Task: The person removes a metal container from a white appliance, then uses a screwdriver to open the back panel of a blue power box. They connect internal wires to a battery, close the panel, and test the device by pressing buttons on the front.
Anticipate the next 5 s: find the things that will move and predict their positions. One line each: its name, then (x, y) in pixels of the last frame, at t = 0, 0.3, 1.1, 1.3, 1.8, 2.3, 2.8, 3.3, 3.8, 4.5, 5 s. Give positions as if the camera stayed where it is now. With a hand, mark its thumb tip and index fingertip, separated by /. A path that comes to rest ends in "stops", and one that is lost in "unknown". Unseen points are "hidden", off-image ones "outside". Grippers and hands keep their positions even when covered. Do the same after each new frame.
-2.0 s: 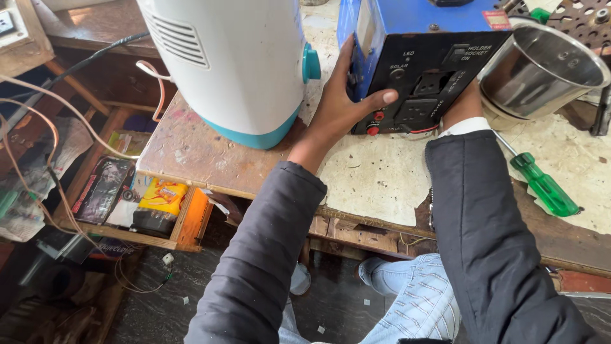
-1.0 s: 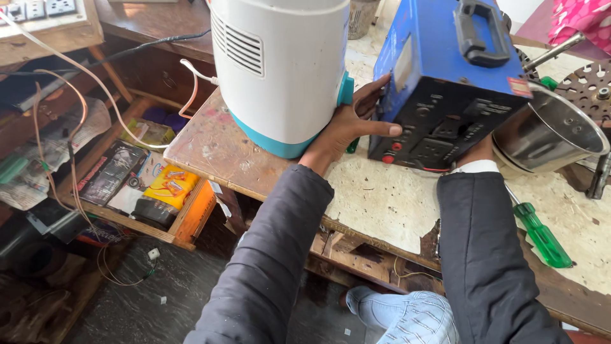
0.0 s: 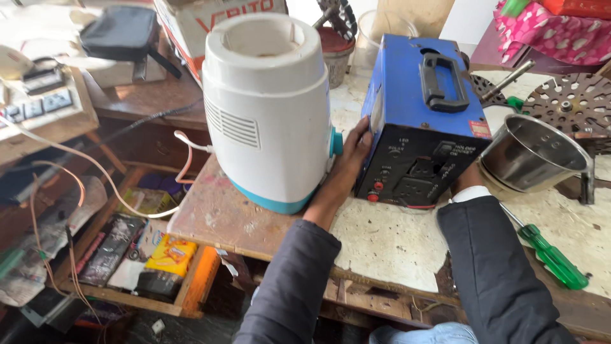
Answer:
blue and black power box: (422, 124) (416, 130) (399, 122) (394, 122) (404, 108) (403, 97) (391, 88) (394, 84) (395, 81) (398, 88) (398, 88)
left hand: (366, 137)/(366, 122) (365, 170)/(364, 121) (334, 121)/(305, 114) (320, 113)/(306, 126) (409, 146)/(348, 97) (369, 117)/(329, 86) (356, 113)/(328, 86) (360, 125)/(335, 102) (357, 126)/(336, 119) (361, 121)/(338, 114) (378, 125)/(363, 109)
right hand: (452, 122)/(438, 116) (448, 116)/(428, 119) (483, 83)/(455, 90) (485, 90)/(463, 101) (490, 92)/(471, 105) (465, 95)/(480, 86) (427, 103)/(461, 87) (422, 104)/(467, 85) (424, 104)/(458, 94) (425, 98)/(461, 90) (428, 97)/(464, 86)

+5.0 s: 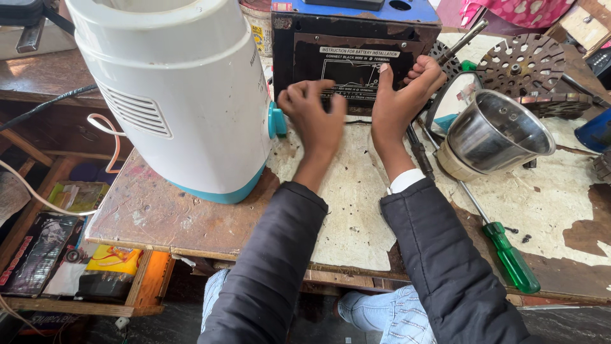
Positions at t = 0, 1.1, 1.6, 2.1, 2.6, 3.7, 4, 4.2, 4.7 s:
left hand: (334, 97)/(318, 80) (313, 89)/(295, 63) (312, 92)/(293, 58) (305, 107)/(293, 104) (301, 106)/(294, 106) (291, 104)/(291, 102) (294, 99)/(291, 98) (306, 95)/(291, 97) (328, 103)/(297, 81)
right hand: (384, 65)/(419, 52) (343, 84)/(364, 45) (349, 80)/(364, 46) (352, 83)/(431, 51) (337, 111)/(410, 49) (343, 99)/(417, 53) (354, 88)/(423, 53) (366, 79)/(408, 52) (368, 79)/(383, 67)

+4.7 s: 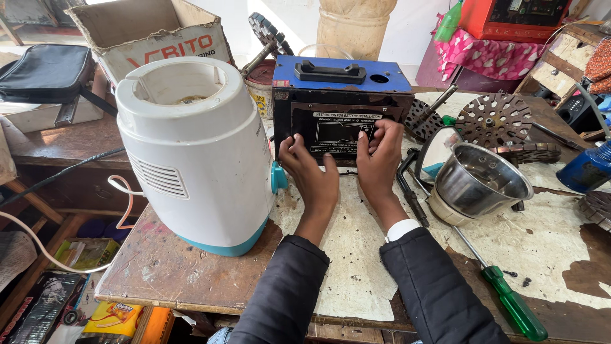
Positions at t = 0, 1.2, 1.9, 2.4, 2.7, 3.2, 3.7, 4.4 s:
small green-handled screwdriver: hidden (279, 195) (292, 159) (340, 184) (363, 154) (370, 162) (374, 158) (373, 153)
left hand: (325, 155)/(296, 136) (296, 179)/(285, 171) (315, 167)/(305, 170) (334, 152)/(343, 157) (351, 128)/(360, 128) (370, 130)/(383, 136) (370, 127)/(388, 129) (373, 124)/(390, 137)
right hand: (361, 132)/(374, 122) (317, 165)/(318, 163) (327, 151)/(316, 156) (347, 163)/(341, 172) (358, 170)/(358, 181) (371, 155)/(369, 174) (375, 150)/(373, 170) (375, 143)/(369, 151)

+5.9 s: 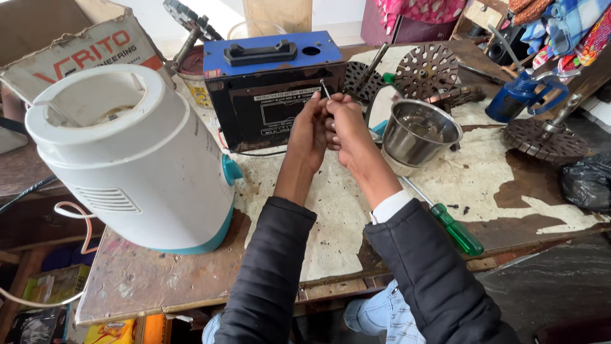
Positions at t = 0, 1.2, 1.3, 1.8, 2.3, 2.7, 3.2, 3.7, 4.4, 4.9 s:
small green-handled screwdriver: (328, 97) (331, 99) (331, 97) (336, 110) (330, 96) (340, 113) (334, 102) (333, 97) (339, 106) (339, 105)
left hand: (317, 96)/(341, 99) (319, 98)/(303, 58) (315, 99)/(302, 59) (311, 101)/(302, 59) (310, 100)/(303, 59) (311, 102)/(302, 61) (312, 99)/(304, 58) (311, 107)/(306, 63) (309, 101)/(306, 58) (306, 114)/(314, 79)
right hand: (329, 106)/(329, 115) (330, 105)/(335, 113) (332, 112)/(337, 114) (339, 104)/(331, 105) (329, 107)/(332, 101) (342, 107)/(338, 101) (332, 104)/(336, 116) (333, 96)/(333, 116) (338, 110)/(338, 101) (343, 105)/(344, 107)

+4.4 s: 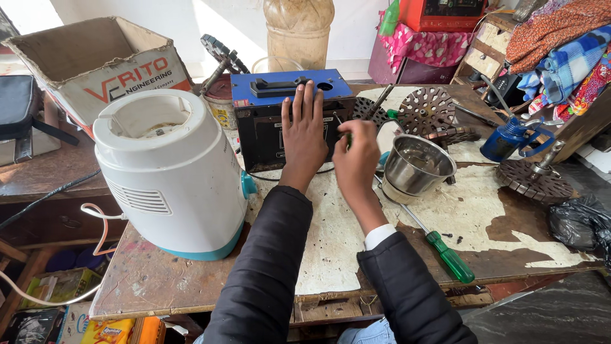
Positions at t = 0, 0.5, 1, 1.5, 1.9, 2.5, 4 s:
small green-handled screwdriver: (346, 134) (345, 133) (341, 132) (343, 134) (343, 136) (342, 144) (285, 144)
left hand: (317, 128)/(318, 90) (314, 139)/(324, 109) (316, 136)/(322, 111) (318, 127)/(324, 111) (318, 124)/(326, 111) (307, 126)/(319, 107) (284, 154)/(274, 119)
right hand: (344, 138)/(345, 129) (349, 133)/(350, 135) (346, 127)/(350, 130) (342, 145)/(345, 134) (337, 135)/(334, 142) (335, 144)/(339, 138) (288, 143)/(275, 141)

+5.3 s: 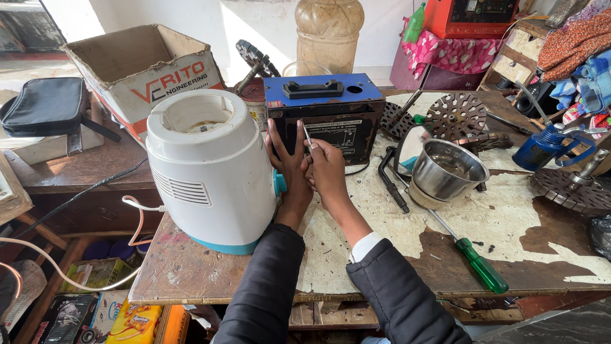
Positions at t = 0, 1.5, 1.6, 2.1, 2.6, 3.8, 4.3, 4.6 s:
small green-handled screwdriver: (310, 145) (312, 137) (310, 135) (315, 136) (313, 134) (313, 177) stops
left hand: (307, 155)/(302, 121) (305, 134)/(287, 102) (295, 126)/(283, 99) (300, 133)/(285, 100) (314, 141)/(294, 115) (289, 153)/(262, 132) (288, 160)/(260, 137) (287, 161)/(260, 138)
right hand: (312, 146)/(300, 142) (309, 141)/(314, 140) (310, 136)/(313, 141) (318, 145)/(319, 135) (320, 146)/(318, 135) (316, 178)/(317, 180) stops

